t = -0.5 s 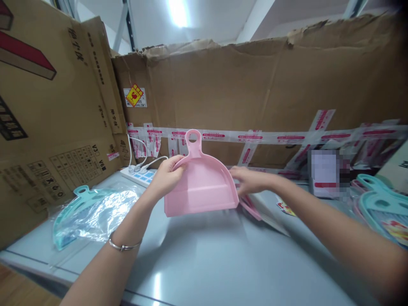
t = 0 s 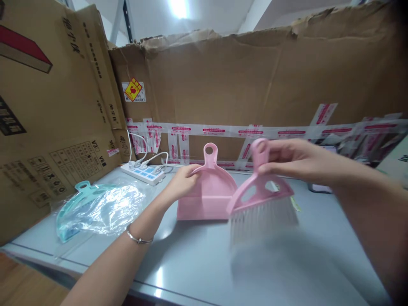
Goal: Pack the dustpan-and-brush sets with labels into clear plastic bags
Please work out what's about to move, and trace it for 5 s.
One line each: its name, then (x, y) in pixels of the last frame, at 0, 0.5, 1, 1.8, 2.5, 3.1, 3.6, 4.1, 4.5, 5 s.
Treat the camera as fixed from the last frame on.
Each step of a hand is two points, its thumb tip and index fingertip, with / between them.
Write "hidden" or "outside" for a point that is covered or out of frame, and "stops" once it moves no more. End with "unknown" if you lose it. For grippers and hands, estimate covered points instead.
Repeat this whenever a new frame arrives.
pink dustpan: (207, 191) (216, 193) (219, 199) (220, 204) (221, 205) (217, 200) (219, 205) (219, 202) (215, 194) (215, 194)
pink brush with white bristles: (261, 200) (216, 191) (218, 197) (220, 200) (221, 201) (217, 196) (219, 201) (218, 200) (214, 193) (214, 193)
green and yellow paper label: (295, 205) (295, 205) (295, 205) (295, 205) (295, 205) (295, 205) (295, 205) (295, 205) (285, 194) (287, 192)
left hand: (201, 173)/(209, 174) (220, 183)/(217, 179) (221, 185)/(218, 180) (220, 185)/(220, 186) (222, 186)/(220, 189) (218, 182)/(213, 186) (220, 186)/(215, 190) (219, 186)/(213, 190) (214, 180)/(208, 184) (213, 179)/(210, 182)
right hand: (257, 169)/(263, 172) (215, 165)/(222, 165) (218, 160)/(219, 159) (220, 160)/(223, 166) (220, 159)/(225, 167) (215, 170)/(216, 175) (215, 170)/(215, 170) (219, 162)/(220, 161) (275, 180)/(281, 179) (275, 187)/(279, 181)

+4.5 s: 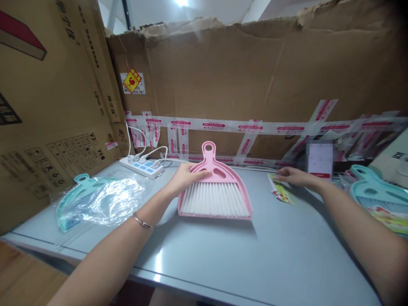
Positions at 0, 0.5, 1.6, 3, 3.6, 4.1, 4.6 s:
pink dustpan: (214, 187) (213, 187) (213, 168) (250, 178) (253, 178) (254, 179) (259, 175)
pink brush with white bristles: (213, 185) (213, 186) (213, 166) (247, 175) (250, 176) (251, 175) (257, 172)
green and yellow paper label: (280, 189) (282, 187) (226, 173) (256, 180) (261, 179) (264, 180) (272, 178)
clear plastic bag: (111, 200) (111, 200) hidden (182, 190) (201, 200) (204, 219) (201, 213)
left hand: (212, 173)/(207, 178) (212, 173)/(208, 176) (218, 174)/(210, 158) (173, 167)/(167, 162) (181, 181)/(184, 183) (174, 198)/(177, 173) (188, 190)/(189, 192)

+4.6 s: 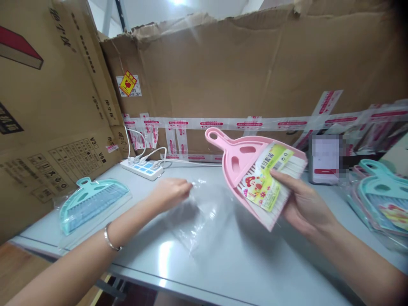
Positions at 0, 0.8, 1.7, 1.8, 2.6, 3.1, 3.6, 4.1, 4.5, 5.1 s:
pink dustpan: (258, 174) (233, 201) (241, 179) (239, 180) (224, 178) (221, 181) (224, 182) (221, 181) (221, 181) (227, 184)
pink brush with white bristles: (255, 171) (232, 199) (239, 177) (237, 178) (223, 176) (220, 179) (223, 180) (221, 179) (220, 179) (227, 180)
green and yellow paper label: (268, 178) (236, 199) (242, 190) (242, 192) (224, 182) (225, 201) (219, 190) (226, 201) (224, 202) (227, 186)
clear plastic bag: (199, 214) (205, 154) (217, 160) (217, 162) (213, 168) (220, 177) (223, 180) (221, 181) (221, 181) (227, 187)
left hand: (186, 190)/(187, 193) (209, 163)/(213, 160) (207, 169)/(200, 157) (189, 162)/(186, 157) (216, 188)/(214, 181) (215, 189)/(215, 185) (215, 193)/(208, 184) (219, 203)/(206, 184) (215, 199)/(207, 182) (214, 190)/(207, 179)
right hand: (268, 173)/(266, 158) (238, 191)/(234, 186) (248, 186)/(249, 172) (247, 187)/(248, 173) (248, 179)/(244, 177) (242, 182)/(240, 189) (240, 190)/(238, 184) (244, 181)/(235, 180) (236, 195)/(235, 182) (239, 186)/(239, 184)

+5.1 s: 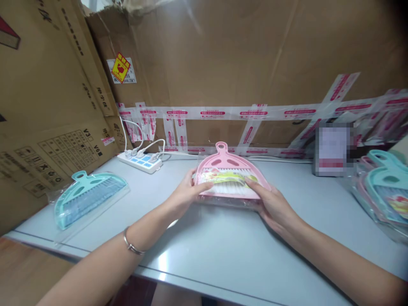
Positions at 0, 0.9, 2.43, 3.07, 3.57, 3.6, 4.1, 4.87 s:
pink dustpan: (228, 177) (233, 169) (223, 160) (209, 174) (219, 174) (220, 174) (217, 180) (216, 184)
pink brush with white bristles: (228, 173) (232, 166) (223, 161) (209, 172) (218, 173) (219, 173) (216, 177) (214, 181)
green and yellow paper label: (228, 178) (235, 171) (226, 172) (213, 179) (226, 181) (228, 180) (222, 183) (226, 186)
clear plastic bag: (228, 180) (231, 175) (223, 167) (217, 189) (219, 182) (219, 182) (210, 186) (106, 161)
left hand: (214, 183)/(207, 171) (218, 204)/(220, 167) (200, 186)/(204, 170) (202, 170)/(201, 170) unknown
right hand: (241, 179)/(241, 177) (252, 172)/(249, 169) (248, 179)/(248, 165) (245, 177)/(247, 163) (233, 180)/(233, 176) (233, 180)/(234, 176) (231, 184)/(232, 181) (234, 186)/(233, 179)

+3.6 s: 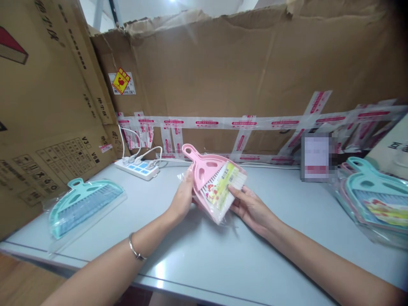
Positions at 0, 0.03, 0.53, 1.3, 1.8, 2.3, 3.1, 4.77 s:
pink dustpan: (214, 181) (214, 181) (211, 186) (211, 190) (212, 193) (201, 183) (174, 178) (177, 183)
pink brush with white bristles: (213, 179) (214, 179) (211, 184) (209, 188) (211, 190) (205, 183) (233, 167) (223, 188)
green and yellow paper label: (220, 187) (221, 187) (217, 189) (221, 193) (226, 195) (265, 186) stops
clear plastic bag: (214, 189) (214, 189) (205, 193) (104, 168) (99, 180) stops

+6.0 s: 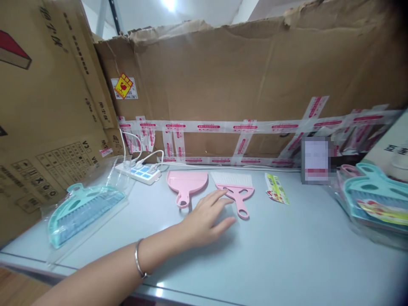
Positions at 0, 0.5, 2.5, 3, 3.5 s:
teal dustpan and brush set: hidden hidden (208, 191) (192, 201) (192, 181)

